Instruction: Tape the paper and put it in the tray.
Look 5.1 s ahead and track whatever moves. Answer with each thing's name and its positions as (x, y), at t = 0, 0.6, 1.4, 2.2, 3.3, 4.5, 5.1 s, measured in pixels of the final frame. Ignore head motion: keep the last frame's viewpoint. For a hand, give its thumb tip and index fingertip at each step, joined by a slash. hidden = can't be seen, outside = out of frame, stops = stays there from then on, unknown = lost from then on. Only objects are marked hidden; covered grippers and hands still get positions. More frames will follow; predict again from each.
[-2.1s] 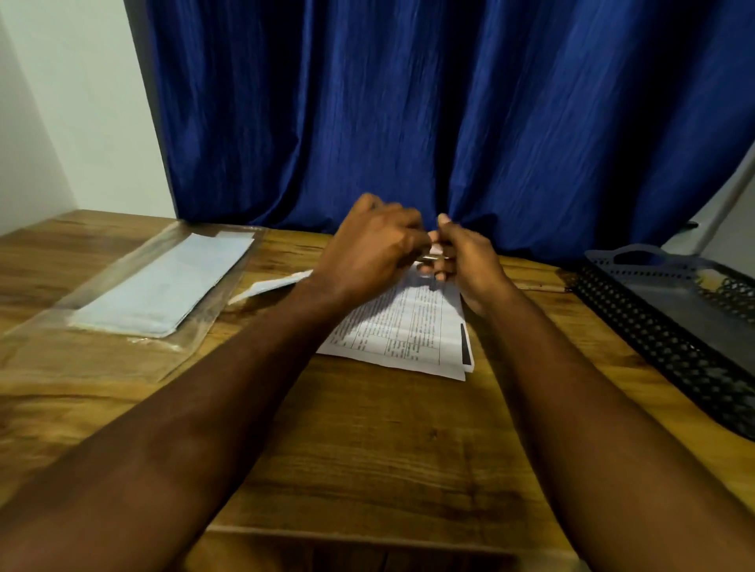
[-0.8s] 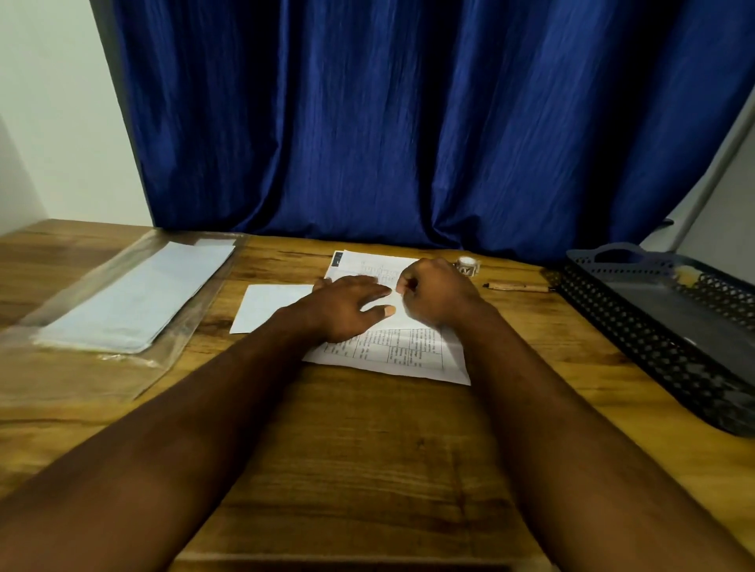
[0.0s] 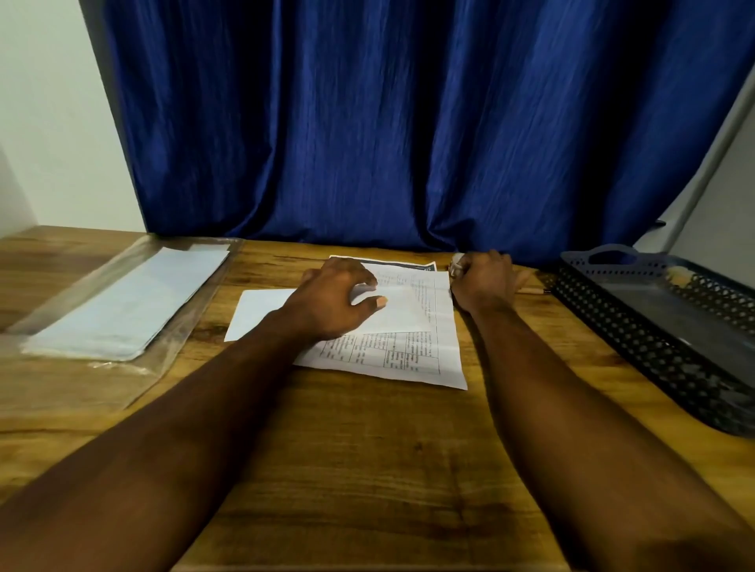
small roll of clear tape: (458, 265) (370, 276) (370, 262) (362, 269) (451, 263) (458, 260) (458, 260)
left hand: (387, 297)/(376, 280) (377, 281)/(382, 251) (372, 269)/(359, 255) (355, 275)/(362, 250) (404, 310)/(390, 277) (403, 313)/(387, 282) (404, 314)/(387, 285)
right hand: (462, 278)/(463, 267) (379, 279)/(372, 280) (384, 261)/(384, 275) (368, 278)/(368, 279) (454, 264)/(455, 264) (406, 295)/(399, 294) (410, 296)/(400, 296)

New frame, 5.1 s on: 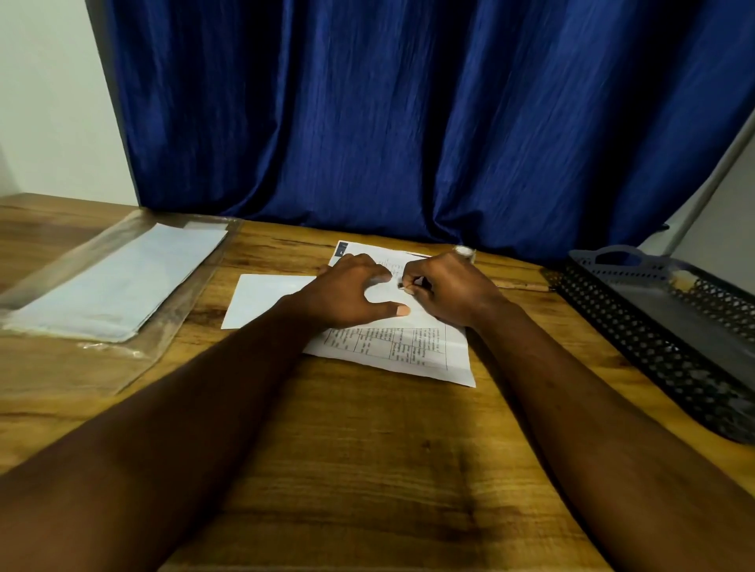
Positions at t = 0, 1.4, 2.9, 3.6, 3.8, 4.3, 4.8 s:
white envelope: (290, 290) (294, 288) (296, 285) (395, 234) (382, 215) (400, 239) (475, 213)
small postage stamp: (403, 285) (405, 280) (396, 266) (455, 227) (455, 226) (443, 305) (505, 286)
left hand: (409, 306)/(391, 275) (384, 267)/(391, 259) (386, 245)/(389, 256) (367, 218)/(348, 256) (375, 229)/(366, 258) (379, 243)/(382, 242) (430, 199)/(434, 233)
right hand: (414, 287)/(404, 287) (412, 269)/(410, 265) (401, 253)/(396, 268) (465, 223)/(452, 223) (463, 230)/(449, 225) (452, 226)/(439, 236) (501, 217)/(498, 216)

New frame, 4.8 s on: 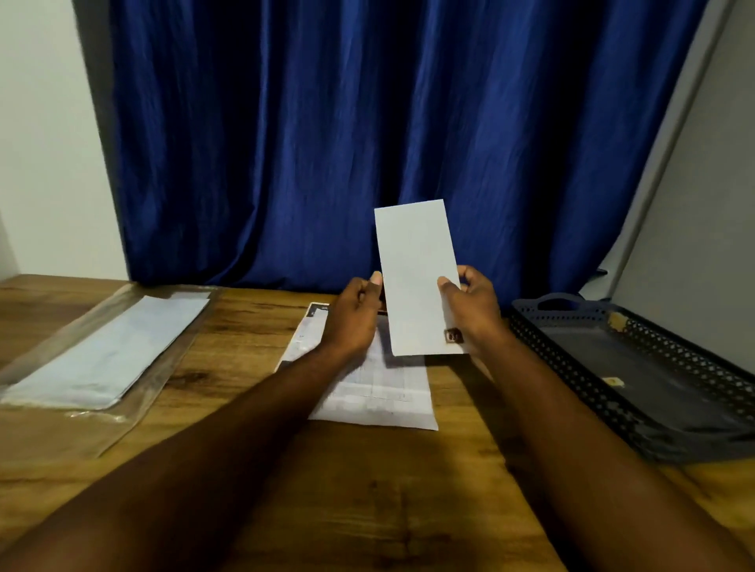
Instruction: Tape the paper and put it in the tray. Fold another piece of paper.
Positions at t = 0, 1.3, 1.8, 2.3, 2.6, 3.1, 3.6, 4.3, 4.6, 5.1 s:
white envelope: (418, 277) (618, 374) stops
white printed paper sheet: (377, 377) (377, 377) (377, 377) (354, 368) (350, 364) (346, 362) (346, 361) (337, 372) (338, 371) (344, 371)
left hand: (378, 268)/(386, 294) (552, 357)/(544, 362) (439, 328)/(422, 330) (358, 348)/(343, 339) (342, 339)/(322, 311) (338, 334)/(296, 282) (317, 327)/(290, 271) (329, 339)/(325, 339) (333, 337)/(330, 331) (334, 339)/(329, 305)
right hand: (444, 277)/(441, 277) (626, 350)/(635, 337) (481, 331)/(474, 329) (367, 342)/(384, 329) (372, 339)/(382, 331) (374, 338)/(385, 330) (374, 337)/(387, 326) (339, 329)/(341, 295) (356, 335)/(362, 320) (371, 337)/(382, 320)

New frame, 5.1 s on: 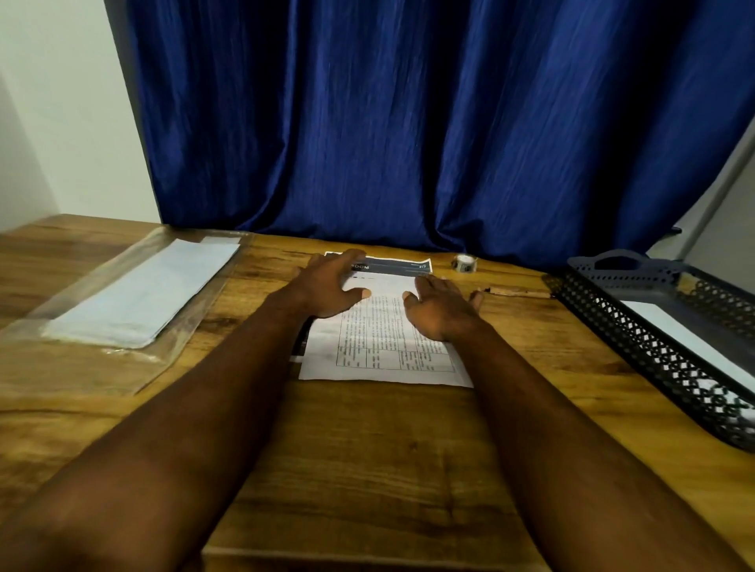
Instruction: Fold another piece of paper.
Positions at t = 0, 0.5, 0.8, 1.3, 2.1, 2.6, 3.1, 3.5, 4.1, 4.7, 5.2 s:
white printed paper sheet: (381, 324) (382, 324) (384, 314) (386, 315) (393, 313) (388, 304) (391, 307) (386, 306) (392, 308) (382, 308) (390, 305)
left hand: (367, 292)/(363, 256) (370, 292)/(356, 275) (370, 288)/(363, 268) (355, 297)/(359, 293) (378, 294)/(363, 286) (375, 296)/(375, 261) (366, 296)/(371, 291) (381, 302)/(368, 297) (379, 306)/(366, 298) (375, 308)/(374, 272) (366, 293)/(379, 290)
right hand: (407, 291)/(419, 274) (405, 291)/(420, 273) (404, 286)/(423, 246) (419, 299)/(409, 294) (414, 289)/(426, 274) (407, 285)/(429, 252) (422, 297)/(413, 291) (401, 277)/(403, 272) (424, 291)/(430, 274) (392, 303)/(409, 271) (423, 296)/(414, 292)

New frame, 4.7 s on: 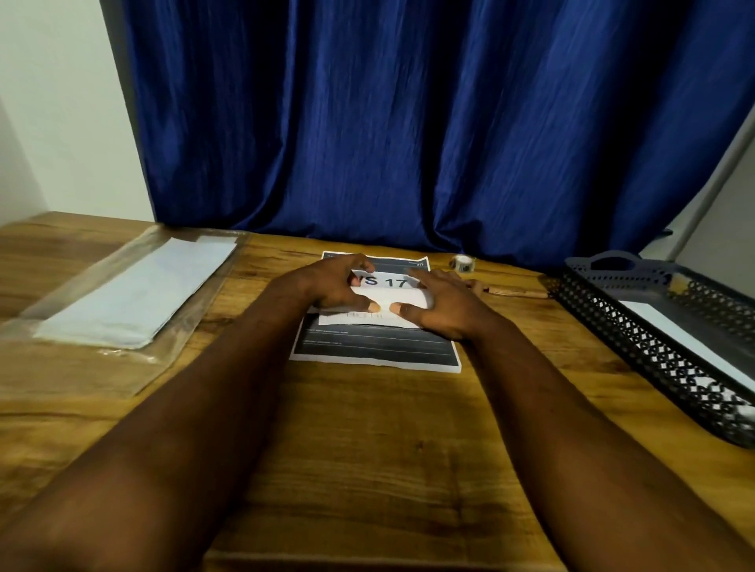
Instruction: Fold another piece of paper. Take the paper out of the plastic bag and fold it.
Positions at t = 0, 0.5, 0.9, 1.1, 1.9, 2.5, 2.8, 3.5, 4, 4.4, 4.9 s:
white printed paper sheet: (383, 309) (392, 305) (384, 299) (379, 294) (388, 298) stops
white envelope: hidden hidden hidden hidden hidden (139, 290) (164, 269) (169, 288) (166, 279) (156, 285) (142, 290)
clear plastic bag with stack of envelopes: (133, 295) (133, 295) (133, 295) (133, 295) (133, 295) (133, 295) (133, 295) (133, 295) (148, 327) (145, 327) (154, 328)
left hand: (376, 309)/(373, 273) (366, 294)/(380, 291) (378, 292)/(373, 294) (373, 295)/(374, 274) (377, 288)/(343, 264) (268, 297)/(231, 263) (181, 310)/(158, 304) (130, 343)/(160, 319) (154, 303)/(160, 297) (148, 307)/(158, 296) (145, 338)/(151, 294)
right hand: (393, 304)/(409, 271) (424, 297)/(415, 293) (391, 294)/(388, 274) (382, 297)/(380, 275) (411, 283)/(426, 274) (291, 298)/(292, 279) (216, 312)/(215, 295) (192, 324)/(185, 309) (158, 339)/(163, 303) (188, 323)/(185, 311) (167, 302)/(152, 284)

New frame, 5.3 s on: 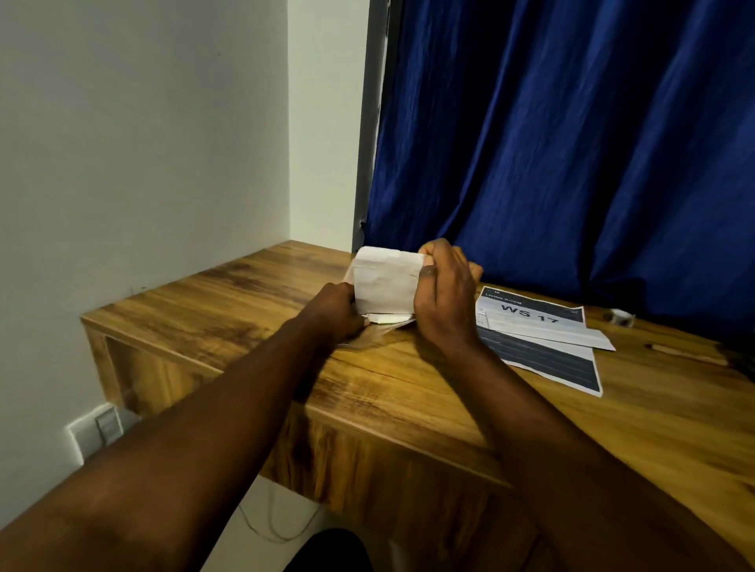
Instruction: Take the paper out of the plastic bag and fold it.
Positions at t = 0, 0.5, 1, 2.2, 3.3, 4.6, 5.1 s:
white printed paper sheet: (543, 329) (543, 329) (543, 329) (543, 329) (541, 326) (582, 324) (572, 328)
white envelope: (387, 280) (458, 243) (531, 277) (515, 286) (434, 319) (429, 309) (428, 307)
clear plastic bag with stack of envelopes: (377, 322) (380, 323) (406, 298) stops
left hand: (368, 323)/(360, 298) (370, 330)/(369, 311) (454, 271)/(460, 273) (527, 253)/(513, 264) (529, 336)/(510, 316) (496, 297)/(501, 300) (491, 288)/(495, 288)
right hand: (432, 262)/(419, 260) (561, 194)/(549, 191) (640, 235)/(629, 223) (608, 273)/(609, 266) (539, 327)/(547, 317) (582, 304)/(593, 300) (571, 312)/(585, 313)

